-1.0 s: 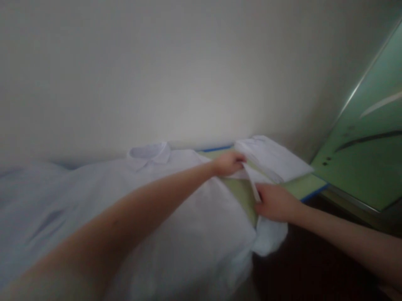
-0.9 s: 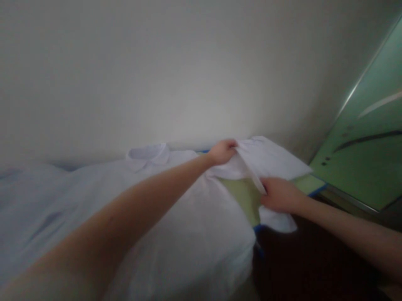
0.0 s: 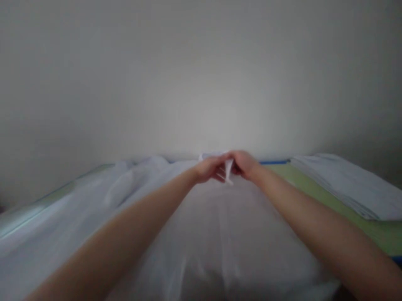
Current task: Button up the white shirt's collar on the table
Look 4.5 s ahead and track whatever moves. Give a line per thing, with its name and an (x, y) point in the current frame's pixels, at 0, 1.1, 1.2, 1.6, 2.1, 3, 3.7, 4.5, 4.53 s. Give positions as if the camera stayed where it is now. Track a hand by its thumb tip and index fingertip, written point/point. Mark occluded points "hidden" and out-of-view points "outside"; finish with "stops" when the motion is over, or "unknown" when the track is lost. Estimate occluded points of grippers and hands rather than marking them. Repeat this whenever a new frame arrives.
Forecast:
white long-sleeved collared shirt: (220, 234) (219, 225) (219, 225) (220, 225) (219, 225) (219, 225) (221, 223) stops
left hand: (229, 155)/(231, 169) (218, 175)/(219, 176) (218, 175)/(218, 177) (220, 176)/(219, 179) (218, 174)/(218, 177) (215, 175)/(218, 177) (218, 172)/(220, 177) (220, 175)/(215, 181) (219, 174)/(215, 181)
right hand: (226, 157)/(230, 162) (224, 170)/(223, 173) (225, 168)/(225, 172) (220, 171)/(222, 178) (219, 175)/(220, 178) (223, 175)/(221, 180) (221, 172)/(220, 175) stops

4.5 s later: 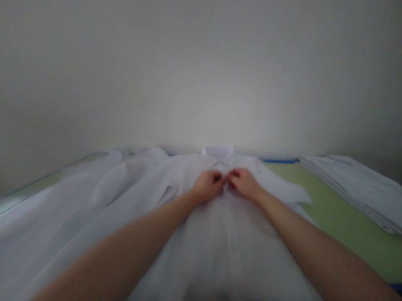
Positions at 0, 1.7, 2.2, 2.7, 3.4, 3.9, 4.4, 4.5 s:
white long-sleeved collared shirt: (224, 232) (222, 214) (216, 239) (221, 232) (203, 263) (215, 227) (223, 209) (223, 210)
left hand: (227, 179)/(221, 186) (214, 155)/(214, 151) (139, 168)/(142, 163) outside (124, 180)/(129, 179) (211, 130)/(218, 123) (242, 143)/(239, 131) (244, 148)/(240, 143)

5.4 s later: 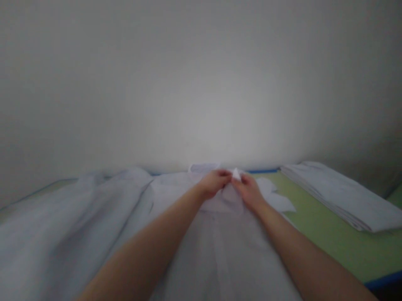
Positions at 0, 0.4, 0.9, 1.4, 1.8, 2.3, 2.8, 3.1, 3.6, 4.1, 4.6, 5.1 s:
white long-sleeved collared shirt: (215, 241) (215, 242) (214, 242) (215, 243) (216, 243) (216, 244) (216, 243) (216, 244) (217, 245) (217, 246) (217, 249) (219, 252)
left hand: (234, 180)/(236, 179) (230, 172)/(229, 175) (236, 179)/(235, 180) (231, 180)/(227, 174) (228, 180)/(226, 185) (230, 176)/(226, 181) (233, 175)/(230, 177) (231, 173)/(228, 176) (233, 174)/(232, 174) (233, 178)/(234, 179) (234, 181)/(234, 184) (232, 186)/(233, 186)
right hand: (233, 180)/(230, 181) (241, 174)/(236, 174) (238, 180)/(239, 181) (240, 178)/(236, 182) (235, 181)/(233, 179) (233, 182)/(231, 184) (233, 181)/(229, 176) (234, 181)/(228, 177) (236, 180)/(234, 180) (236, 180)/(233, 178) (239, 183)/(235, 180) (238, 186)/(233, 175)

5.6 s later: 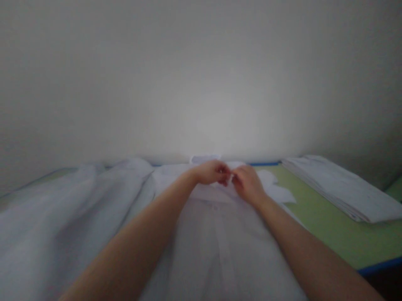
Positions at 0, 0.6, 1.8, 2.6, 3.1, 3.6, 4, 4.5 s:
white long-sleeved collared shirt: (217, 234) (217, 236) (216, 240) (215, 239) (214, 238) (212, 238) (207, 244) (202, 238)
left hand: (230, 178)/(230, 179) (232, 176)/(233, 176) (234, 180)/(234, 182) (223, 178)/(234, 165) (212, 194)/(215, 180) (182, 178)/(190, 182) (134, 251)/(153, 234) (181, 175)/(179, 176)
right hand: (234, 178)/(231, 177) (235, 179)/(234, 179) (236, 176)/(235, 180) (226, 188)/(230, 178) (256, 170)/(257, 159) (263, 171)/(262, 167) (266, 168)/(263, 163) (236, 161)/(238, 163)

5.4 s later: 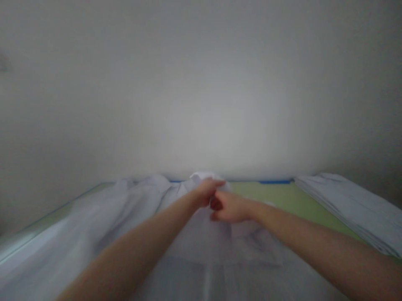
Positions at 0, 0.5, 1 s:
white long-sleeved collared shirt: (220, 251) outside outside
left hand: (226, 179)/(225, 189) (204, 216)/(201, 214) (122, 157)/(145, 178)

